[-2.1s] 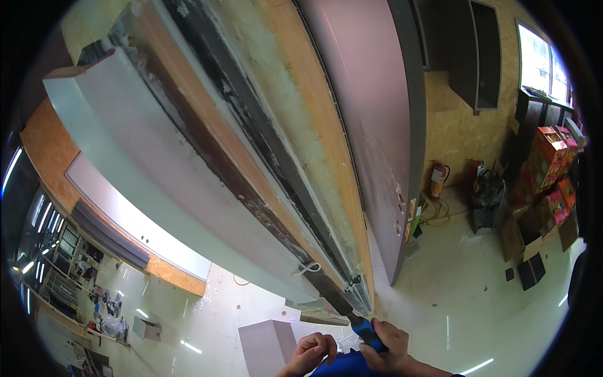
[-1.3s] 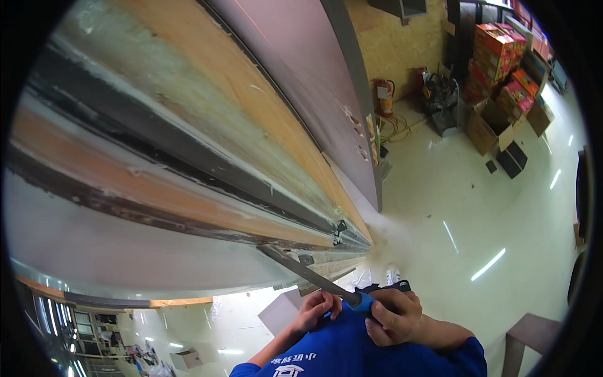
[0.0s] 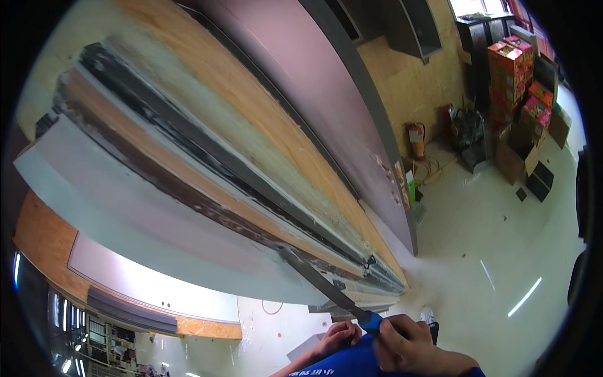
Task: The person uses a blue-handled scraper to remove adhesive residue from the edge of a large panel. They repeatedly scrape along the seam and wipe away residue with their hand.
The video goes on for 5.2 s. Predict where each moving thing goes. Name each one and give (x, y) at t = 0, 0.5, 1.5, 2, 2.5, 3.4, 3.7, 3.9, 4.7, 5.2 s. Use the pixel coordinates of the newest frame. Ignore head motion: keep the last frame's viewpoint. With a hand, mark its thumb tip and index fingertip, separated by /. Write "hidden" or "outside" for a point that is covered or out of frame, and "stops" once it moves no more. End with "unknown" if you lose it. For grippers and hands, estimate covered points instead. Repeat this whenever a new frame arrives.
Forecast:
blue-handled metal scraper: (347, 305) (331, 295) (355, 302) (340, 288) (338, 269) (305, 210) (231, 163) (350, 188) outside outside
left hand: (349, 329)/(352, 333) (353, 329)/(355, 334) (357, 329)/(360, 333) (363, 329)/(366, 333) (360, 330)/(363, 333) (372, 331)/(376, 334) (379, 334)/(384, 336) (383, 344)/(388, 343) outside outside
right hand: (374, 343)/(377, 322) (375, 340)/(374, 319) (390, 337)/(386, 319) (375, 325)/(360, 307) (377, 317)/(366, 294) (366, 298)/(346, 259) (350, 276)/(305, 202) (397, 289)/(395, 221) (280, 244)/(259, 206) (256, 230)/(237, 180)

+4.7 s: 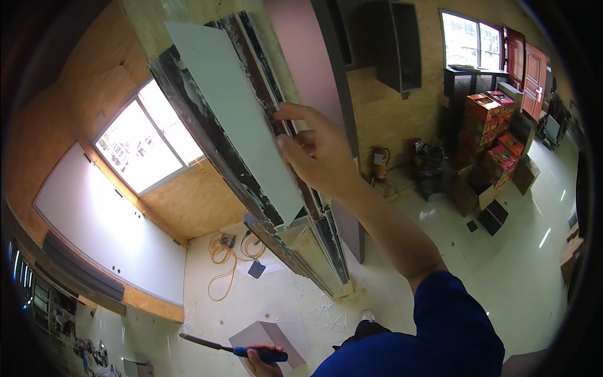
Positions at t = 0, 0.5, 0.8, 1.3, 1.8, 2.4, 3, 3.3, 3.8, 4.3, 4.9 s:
blue-handled metal scraper: (229, 350) (236, 364) (245, 354) (278, 341) (278, 342) (267, 346) (274, 344) (272, 346) (270, 343) (270, 346) (282, 343)
left hand: (250, 350)/(264, 348) (257, 365)/(272, 363) (266, 357)/(281, 355) (300, 339)/(314, 336) (302, 340)/(315, 336) (290, 345)/(304, 342) (295, 343)/(310, 340) (293, 344)/(308, 340) (292, 342)/(306, 339) (291, 344)/(304, 340) (303, 341)/(314, 340)
right hand: (287, 143)/(282, 120) (275, 133)/(276, 104) (270, 128)/(268, 100) (250, 111)/(248, 105) (245, 103)/(248, 104) (324, 191)/(321, 184) (287, 157)/(287, 150) (288, 134)/(289, 124) (281, 145)/(282, 136) (292, 155)/(284, 147) (393, 74)/(395, 69)

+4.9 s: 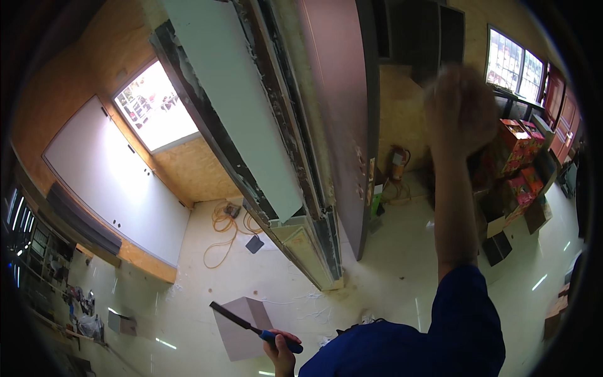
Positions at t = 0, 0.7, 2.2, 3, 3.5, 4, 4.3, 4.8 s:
blue-handled metal scraper: (256, 331) (319, 238) (311, 229) (306, 222) (306, 215) (297, 221) (288, 212) (274, 183)
left hand: (277, 334)/(288, 334) (328, 269)/(338, 248) (327, 253)/(313, 241) (321, 249)/(307, 238) (321, 245)/(307, 232) (312, 246)/(300, 234) (306, 238)/(295, 228) (295, 215)/(283, 209)
right hand: (434, 82)/(437, 77) (358, 260)/(356, 259) (370, 284)/(367, 284) (368, 285)/(364, 283) (364, 287)/(360, 286) (366, 288)/(362, 287) (362, 289)/(359, 288) (359, 289)/(355, 288)

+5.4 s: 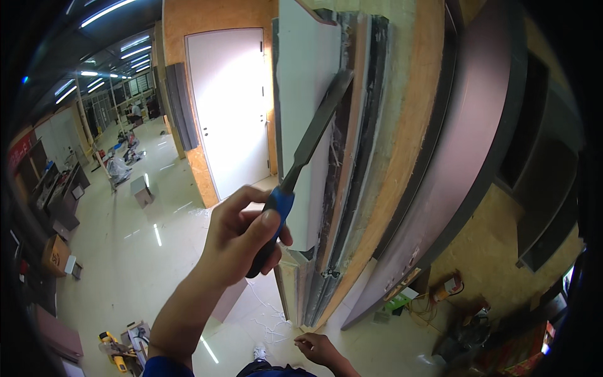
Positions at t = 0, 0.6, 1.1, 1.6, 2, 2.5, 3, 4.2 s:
blue-handled metal scraper: (293, 173) (281, 192) (281, 227) (305, 247) (302, 239) (322, 228) (318, 180) (323, 181)
left hand: (271, 222)/(274, 216) (263, 228)/(261, 227) (277, 277)/(276, 251) (304, 293)/(288, 259) (318, 277)/(296, 246) (338, 260)/(304, 226) (338, 226)/(301, 189) (345, 213)/(306, 173)
right hand: (297, 344)/(297, 340) (292, 345)/(291, 341) (298, 335)/(296, 330) (306, 324)/(302, 320) (347, 342)/(340, 339) (375, 362)/(369, 362) (383, 369)/(378, 369) (392, 372)/(390, 373)

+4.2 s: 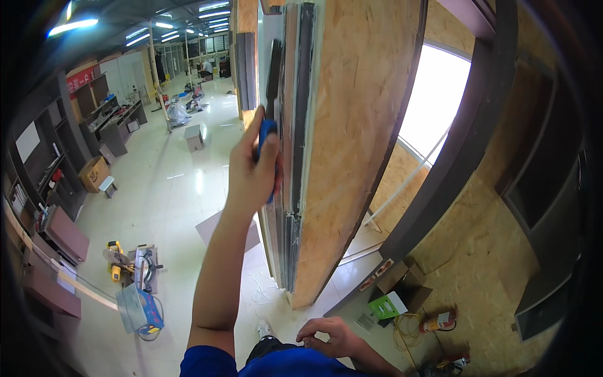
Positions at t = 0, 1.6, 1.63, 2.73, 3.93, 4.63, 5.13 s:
blue-handled metal scraper: (269, 111) (259, 107) (258, 91) (264, 152) (255, 118) (258, 104) (262, 105)
left hand: (276, 134)/(264, 107) (256, 133)/(254, 110) (259, 119)/(256, 97) (256, 177)/(266, 173) (238, 124)/(249, 153) (239, 116)/(254, 146) (247, 108)/(265, 137)
right hand: (305, 339)/(301, 337) (302, 327)/(299, 324) (302, 326)/(299, 323) (281, 318)/(276, 315) (233, 303)/(228, 298) (231, 312)/(223, 307) (228, 310)/(227, 309)

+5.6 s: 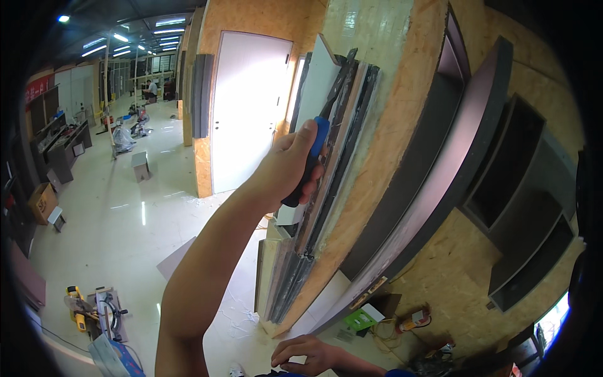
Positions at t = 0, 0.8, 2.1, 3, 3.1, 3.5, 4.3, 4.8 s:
blue-handled metal scraper: (325, 113) (315, 146) (310, 144) (185, 343) (185, 351) (211, 314) (212, 340) (199, 335)
left hand: (308, 127)/(320, 159) (298, 149)/(310, 185) (291, 145)/(304, 181) (185, 344)/(189, 356) (185, 349)/(186, 360) (205, 321)/(204, 329) (208, 345)/(202, 351) (195, 340)/(191, 348)
right hand: (284, 365)/(281, 363) (291, 358)/(289, 356) (306, 354)/(303, 350) (350, 100)/(356, 80) (349, 113)/(355, 93) (326, 198)/(330, 192) (343, 140)/(347, 131) (356, 129)/(357, 125)

